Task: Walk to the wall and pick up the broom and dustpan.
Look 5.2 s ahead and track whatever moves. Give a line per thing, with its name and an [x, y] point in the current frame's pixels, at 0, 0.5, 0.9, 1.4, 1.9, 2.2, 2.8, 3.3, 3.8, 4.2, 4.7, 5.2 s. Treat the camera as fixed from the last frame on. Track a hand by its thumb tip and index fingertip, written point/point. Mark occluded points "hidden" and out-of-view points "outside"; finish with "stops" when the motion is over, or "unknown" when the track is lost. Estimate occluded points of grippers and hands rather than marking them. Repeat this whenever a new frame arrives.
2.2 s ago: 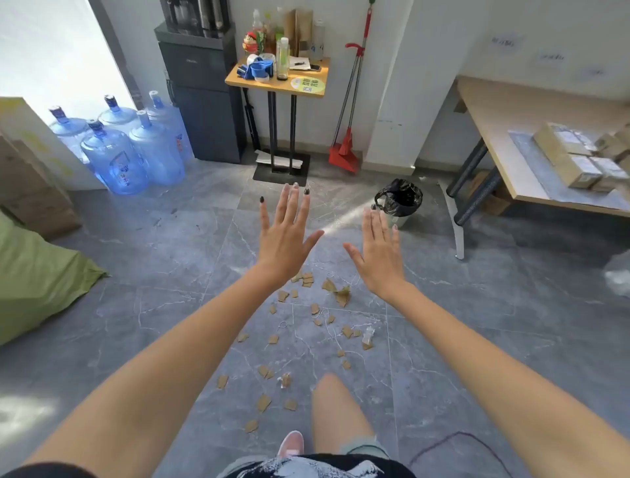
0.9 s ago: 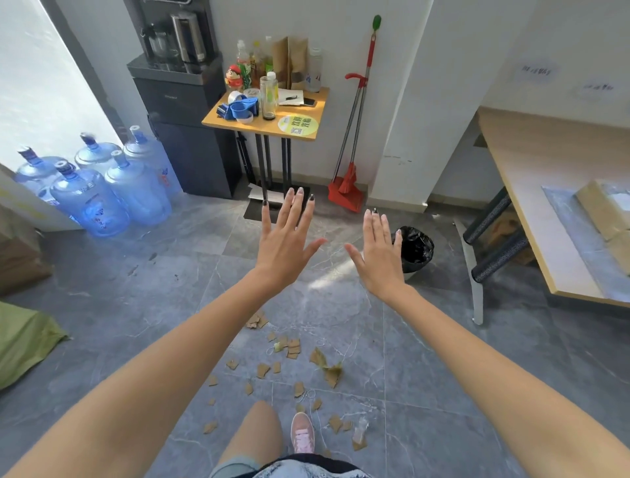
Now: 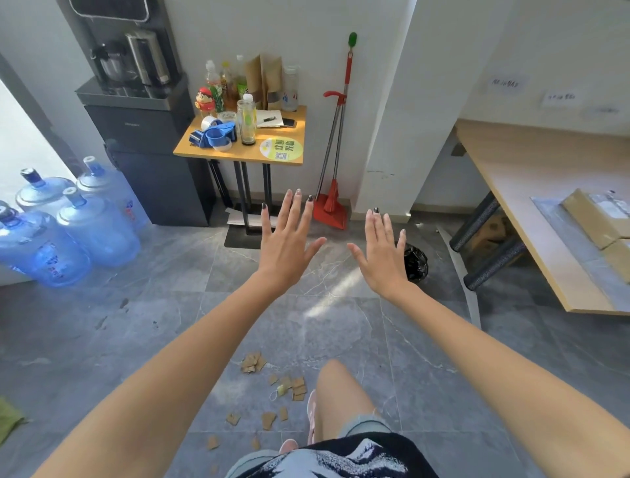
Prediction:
red long-handled dustpan: [329, 213] [329, 213] [329, 213] [329, 213] [329, 213] [329, 213] [329, 213] [329, 213] [344, 108] [340, 116] stops
left hand: [324, 236]/[307, 199] [336, 189]/[320, 159] [360, 146]/[346, 122] [367, 122]/[354, 99] [358, 96]/[348, 77] [348, 74]/[340, 54] [348, 63]/[340, 47] [347, 65]/[338, 62] [338, 75]/[335, 77] [335, 95]/[333, 93] stops
right hand: [350, 242]/[372, 212] [356, 189]/[372, 165] [374, 155]/[386, 137] [377, 125]/[389, 107] [366, 99]/[375, 82] [357, 80]/[367, 63] [356, 67]/[363, 52] [359, 58]/[360, 60] [353, 62]/[354, 69] [343, 68]/[346, 75] [344, 72]/[347, 71] [344, 71]/[348, 69]

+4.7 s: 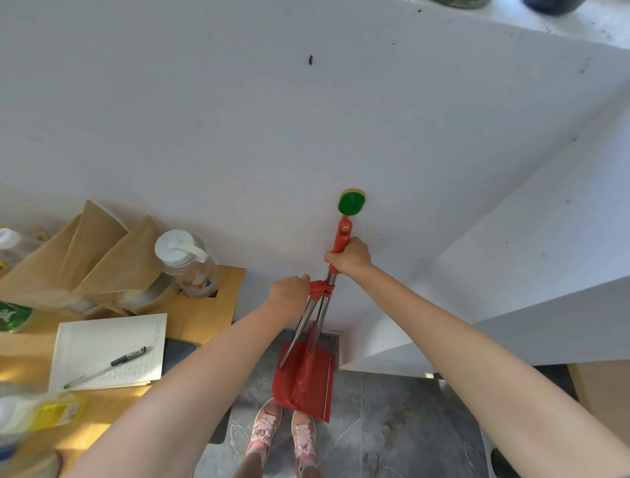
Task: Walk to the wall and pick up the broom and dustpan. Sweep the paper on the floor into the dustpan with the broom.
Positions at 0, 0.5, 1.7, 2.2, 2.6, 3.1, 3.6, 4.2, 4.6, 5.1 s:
red broom with metal pole: [325, 304] [322, 313] [290, 441] outside outside outside outside outside outside outside
red long-handled dustpan: [303, 379] [300, 398] outside outside outside outside outside outside outside hidden
left hand: [290, 296]/[299, 279] [296, 317]/[294, 302] outside/[259, 472] outside outside outside outside outside outside unknown
right hand: [326, 256]/[333, 255] [323, 277]/[333, 275] outside outside outside outside outside unknown

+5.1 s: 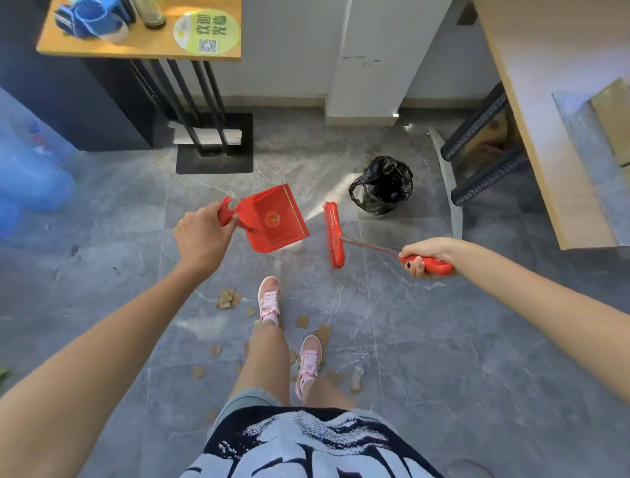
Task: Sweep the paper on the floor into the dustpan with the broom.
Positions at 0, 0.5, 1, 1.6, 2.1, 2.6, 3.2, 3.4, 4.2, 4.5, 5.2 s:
red broom with metal pole: [372, 247] [353, 320] [303, 398] [314, 425] [339, 463] [333, 446] outside outside outside outside outside
red long-handled dustpan: [271, 219] [240, 289] [172, 401] [158, 444] outside outside outside outside outside outside outside
left hand: [238, 213]/[225, 219] [206, 281]/[192, 287] [130, 385]/[118, 395] [118, 424]/[110, 436] outside outside outside outside outside outside outside
right hand: [400, 262]/[407, 263] [380, 338]/[388, 343] [335, 418]/[338, 427] [345, 456]/[345, 466] outside [346, 477]/outside outside outside outside outside outside

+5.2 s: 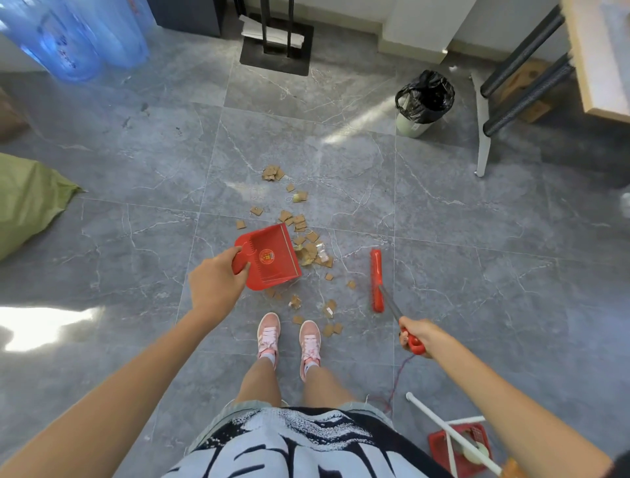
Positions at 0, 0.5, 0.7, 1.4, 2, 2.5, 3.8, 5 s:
red broom with metal pole: [388, 299] [349, 291] [346, 279] [380, 331] [297, 301] [287, 254] [289, 118] [301, 238]
red long-handled dustpan: [267, 256] [266, 271] [261, 274] [253, 264] [209, 256] [177, 244] [233, 143] [155, 244]
left hand: [246, 258]/[241, 247] [241, 278]/[235, 270] [238, 277]/[230, 267] [230, 267]/[222, 257] [184, 265]/[180, 252] [152, 255]/[147, 245] [210, 144]/[205, 148] [117, 251]/[118, 248]
right hand: [401, 326]/[406, 327] [360, 314]/[364, 313] [365, 305]/[373, 304] [396, 355]/[402, 354] [301, 313]/[302, 309] [306, 276]/[311, 272] [310, 141]/[304, 141] [331, 289]/[330, 275]

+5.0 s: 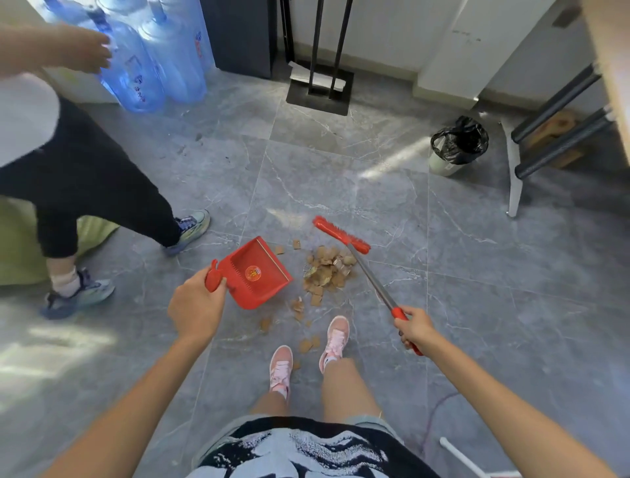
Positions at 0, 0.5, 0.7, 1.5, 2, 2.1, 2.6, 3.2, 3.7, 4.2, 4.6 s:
red broom with metal pole: [368, 273] [375, 278] [360, 271] [303, 245] [348, 285] [351, 289] [324, 308] [275, 335] [323, 285] [324, 311] [313, 372]
red long-handled dustpan: [252, 273] [258, 301] [253, 301] [226, 269] [243, 295] [243, 302] [214, 339] [185, 345] [209, 336] [206, 339] [210, 355]
left hand: [222, 278]/[220, 274] [221, 303]/[215, 302] [214, 299]/[209, 306] [191, 273]/[188, 275] [202, 300]/[198, 306] [198, 311]/[195, 317] [182, 344]/[177, 346] [152, 357]/[148, 358] [169, 351]/[168, 350] [170, 347]/[168, 342] [177, 362]/[173, 362]
right hand: [399, 324]/[395, 310] [406, 321]/[401, 315] [389, 307]/[384, 305] [338, 273]/[335, 272] [401, 323]/[384, 311] [405, 331]/[391, 314] [367, 339]/[357, 337] [309, 349]/[311, 347] [351, 295]/[354, 293] [367, 330]/[367, 331] [361, 395]/[361, 398]

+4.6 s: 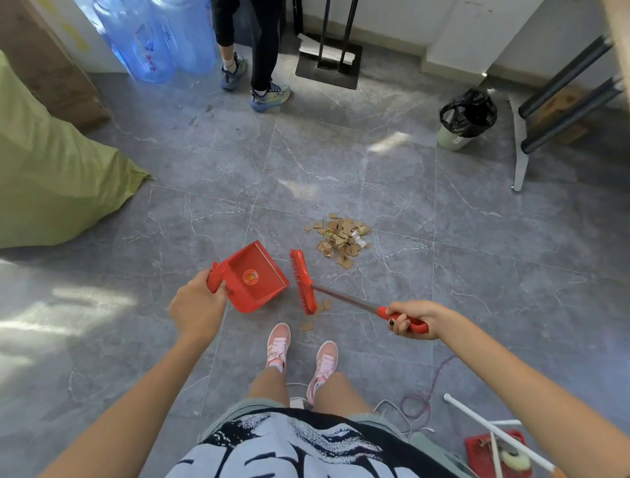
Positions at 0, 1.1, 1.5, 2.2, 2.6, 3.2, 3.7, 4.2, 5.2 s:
red broom with metal pole: [343, 297] [381, 277] [372, 251] [397, 185] [419, 174] [399, 199] [388, 196] [388, 196] [382, 193]
red long-handled dustpan: [250, 277] [290, 291] [301, 242] [312, 188] [318, 166] [307, 152] [320, 149] [321, 138] [313, 148]
left hand: [222, 280]/[217, 282] [259, 295]/[252, 292] [271, 241]/[264, 236] [286, 177]/[280, 175] [290, 151]/[289, 147] [283, 142]/[283, 142] [301, 141]/[298, 142] [297, 123]/[293, 125] [303, 143]/[302, 143]
right hand: [387, 316]/[388, 316] [414, 299]/[413, 304] [406, 278]/[403, 279] [431, 214]/[425, 210] [444, 203]/[439, 193] [408, 227]/[407, 222] [388, 214]/[390, 217] [388, 214]/[390, 217] [381, 213]/[385, 214]

